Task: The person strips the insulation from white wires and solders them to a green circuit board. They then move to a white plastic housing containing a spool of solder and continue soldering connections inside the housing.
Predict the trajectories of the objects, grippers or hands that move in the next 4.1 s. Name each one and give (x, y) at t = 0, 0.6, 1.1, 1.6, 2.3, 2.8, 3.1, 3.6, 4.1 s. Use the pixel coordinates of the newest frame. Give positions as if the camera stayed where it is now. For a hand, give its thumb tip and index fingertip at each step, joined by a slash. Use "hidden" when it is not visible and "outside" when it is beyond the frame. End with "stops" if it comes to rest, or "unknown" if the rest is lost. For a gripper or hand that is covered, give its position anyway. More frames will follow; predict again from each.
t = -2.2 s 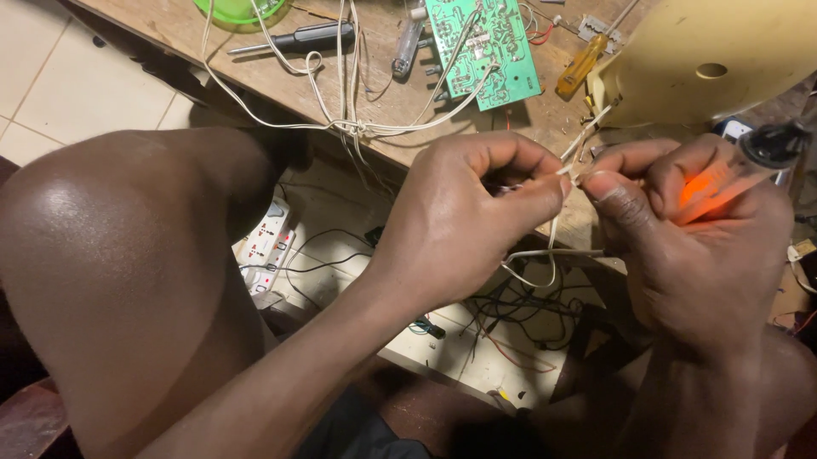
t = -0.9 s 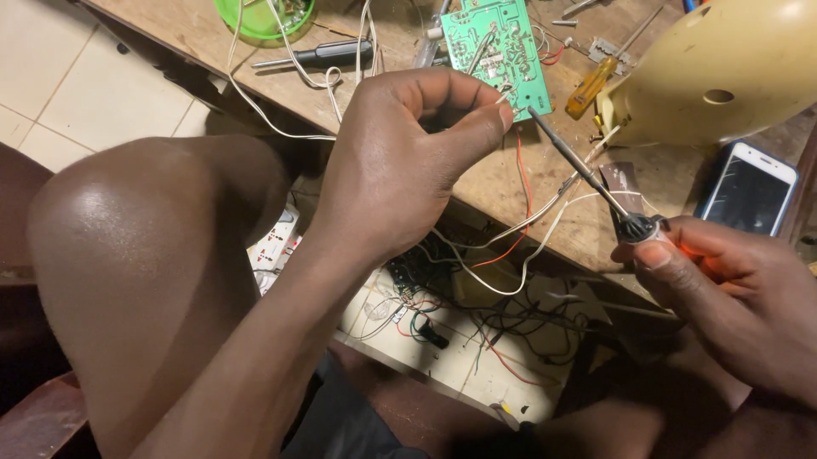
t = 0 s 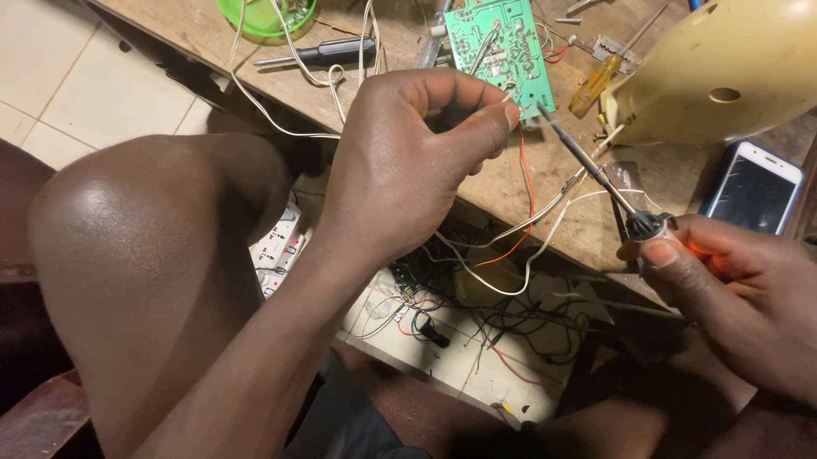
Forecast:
soldering iron with orange handle: (645, 227) (659, 206) (662, 204) (657, 204) (663, 204) (653, 214) (652, 216) (659, 216) (662, 217)
left hand: (513, 108)/(509, 135) (497, 105)/(496, 138) (506, 106)/(505, 125) (492, 119)/(498, 127) (504, 87)/(506, 98) (513, 90)/(517, 96) (517, 91)/(517, 94) (520, 94)/(516, 111) (503, 104)/(509, 91)
right hand: (650, 251)/(631, 270) (649, 230)/(660, 196) (648, 226)/(663, 191) (651, 229)/(662, 195) (670, 221)/(645, 228) (669, 230)/(632, 266) (671, 230)/(630, 265) (676, 232)/(634, 260) (675, 237)/(641, 257)

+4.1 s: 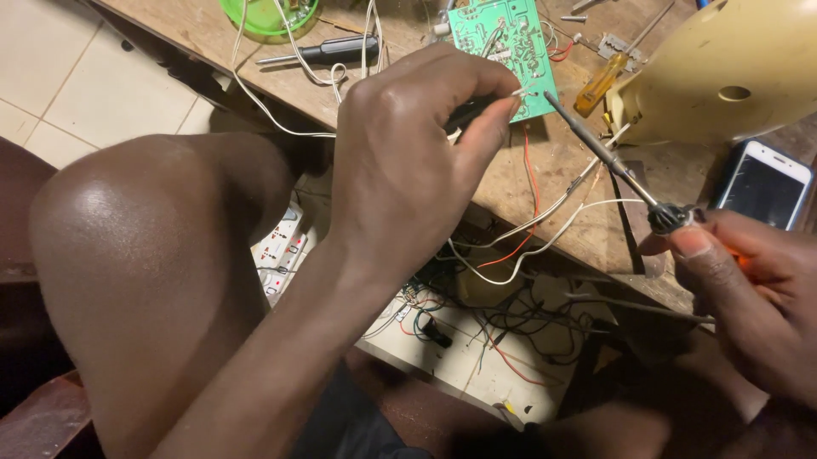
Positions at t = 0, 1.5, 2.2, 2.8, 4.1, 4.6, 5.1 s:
soldering iron with orange handle: (668, 218) (693, 220) (695, 219) (699, 218) (675, 221) (670, 222) (667, 220)
white two-core wire: (495, 282) (496, 285) (499, 297) (499, 299) stops
left hand: (508, 104)/(514, 91) (506, 107)/(509, 104) (515, 95)/(519, 120) (512, 87)/(523, 103) (535, 86)/(538, 101) stops
right hand: (682, 238)/(646, 258) (693, 253)/(706, 229) (686, 242)/(689, 268) (695, 247)/(694, 223) (698, 233)/(640, 259) stops

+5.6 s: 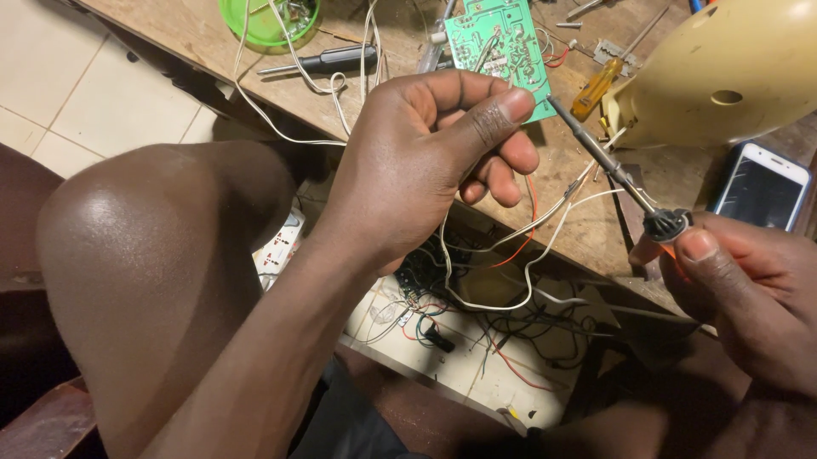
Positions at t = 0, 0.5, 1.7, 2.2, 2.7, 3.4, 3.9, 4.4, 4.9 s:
soldering iron with orange handle: (665, 224) (665, 225) (663, 221) (668, 222) (668, 224) (679, 69) outside outside hidden
white two-core wire: (490, 307) (491, 307) (497, 295) (497, 296) (496, 297) (418, 256) (211, 143) (166, 110) (170, 112)
left hand: (526, 98)/(532, 114) (526, 96)/(528, 111) (532, 116)/(537, 111) (534, 117)/(532, 104) (530, 114)/(525, 110) outside outside outside outside
right hand: (689, 237)/(634, 267) (688, 239)/(637, 268) (687, 236)/(636, 263) (693, 234)/(637, 262) (692, 238)/(634, 260) (619, 112)/(626, 181) outside outside outside

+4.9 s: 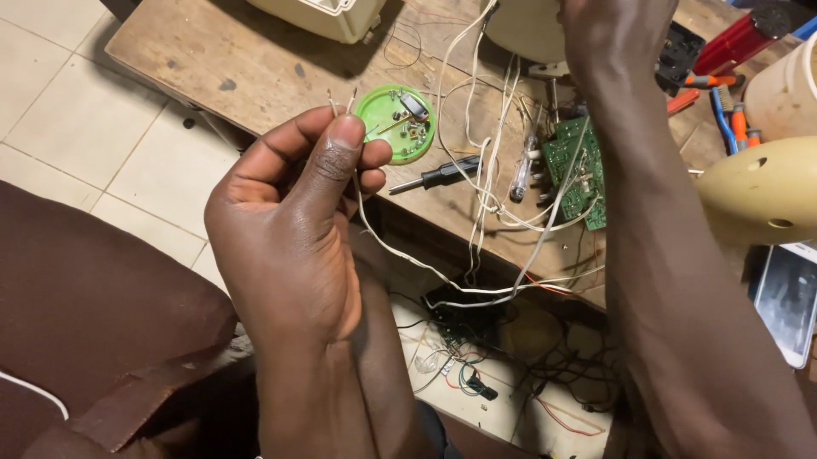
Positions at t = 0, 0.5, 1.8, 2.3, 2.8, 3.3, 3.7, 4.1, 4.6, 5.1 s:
soldering iron with orange handle: hidden hidden hidden hidden hidden outside outside (773, 250) outside outside
white two-core wire: (440, 277) (416, 239) (497, 293) (553, 362) (553, 360) (509, 341) (517, 337) (524, 345) (570, 363) (572, 351)
open white plastic speaker housing: (319, 14) (319, 14) (726, 86) outside outside (744, 203) (642, 161) (595, 166) (617, 199) (622, 220)
left hand: (353, 124)/(339, 116) (331, 126)/(319, 120) (421, 152)/(413, 136) (652, 198)/(659, 185) (675, 199)/(654, 211) (514, 182)/(531, 171) (489, 132)/(486, 125) (471, 149)/(463, 133) (522, 168)/(522, 161) (551, 153)/(555, 150)
right hand: outside/(567, 15) (331, 13)/(354, 28) outside outside outside (816, 312)/outside (682, 267)/(764, 316) (654, 248)/(701, 241) (699, 280)/(725, 251) (726, 295)/(753, 255)

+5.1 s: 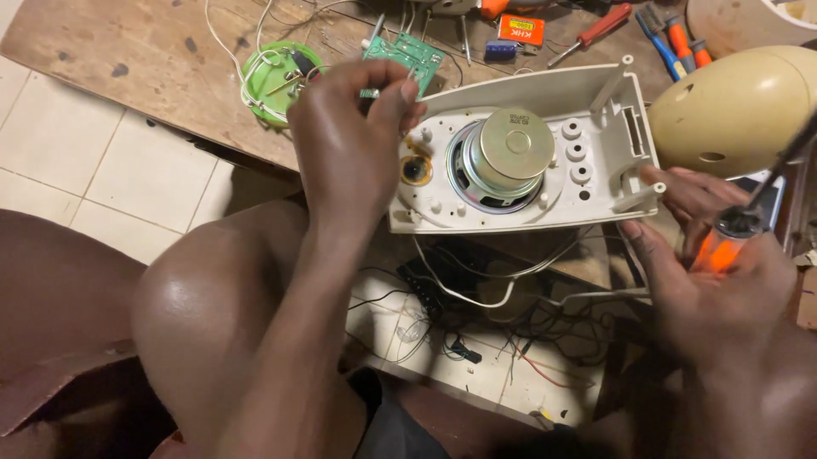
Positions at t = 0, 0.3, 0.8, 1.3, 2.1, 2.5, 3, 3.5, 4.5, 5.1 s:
soldering iron with orange handle: (740, 223) (672, 268) (647, 198) (686, 212) (740, 218) (742, 238) (735, 247) (780, 245) (711, 237) (698, 238)
white two-core wire: (460, 296) (458, 293) (474, 308) (477, 317) (483, 322) (491, 313) (499, 321) (498, 319) (503, 326) (505, 328)
open white plastic speaker housing: (526, 153) (528, 151) (522, 152) (507, 156) (519, 150) stops
left hand: (410, 82)/(415, 79) (424, 61)/(437, 61) (405, 140)/(416, 138) (433, 173)/(440, 172) (464, 180)/(472, 185) (481, 200)/(490, 193) (545, 225)/(546, 222) (519, 190)/(519, 182) (514, 217)/(521, 219) (566, 236)/(572, 230)
right hand: (635, 221)/(660, 172) (585, 232)/(606, 248) (551, 217)/(594, 193) (601, 227)/(630, 220) (644, 220)/(657, 228) (644, 233)/(649, 240) (575, 257)/(593, 240) (662, 222)/(700, 254) (577, 241)/(610, 248) (563, 224)/(605, 242)

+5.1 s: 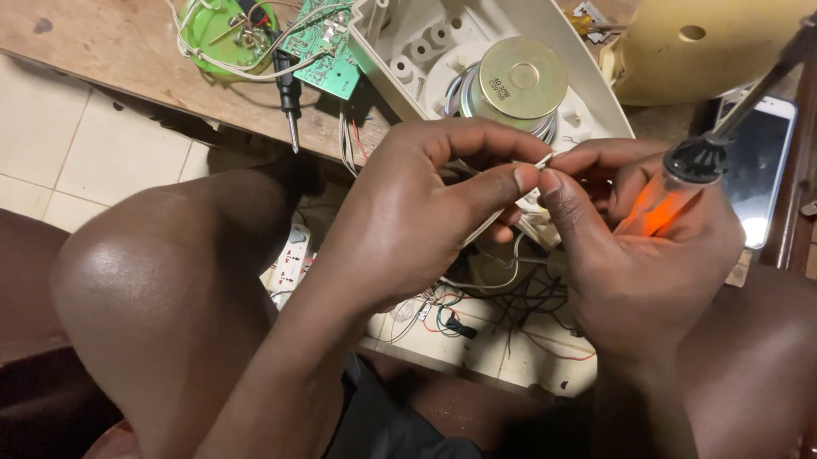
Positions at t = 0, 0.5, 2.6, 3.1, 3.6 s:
soldering iron with orange handle: (697, 161) (721, 146) (643, 226) (652, 222) (655, 224)
white two-core wire: (475, 286) (477, 278) (458, 282) stops
left hand: (538, 168)/(547, 165) (521, 188)/(530, 161) (423, 136)/(460, 158) (424, 140)/(461, 152) (425, 131)/(461, 160)
right hand: (539, 162)/(587, 177) (543, 164)/(603, 204) (671, 303)/(660, 249) (666, 259)/(672, 227) (669, 259)/(675, 229)

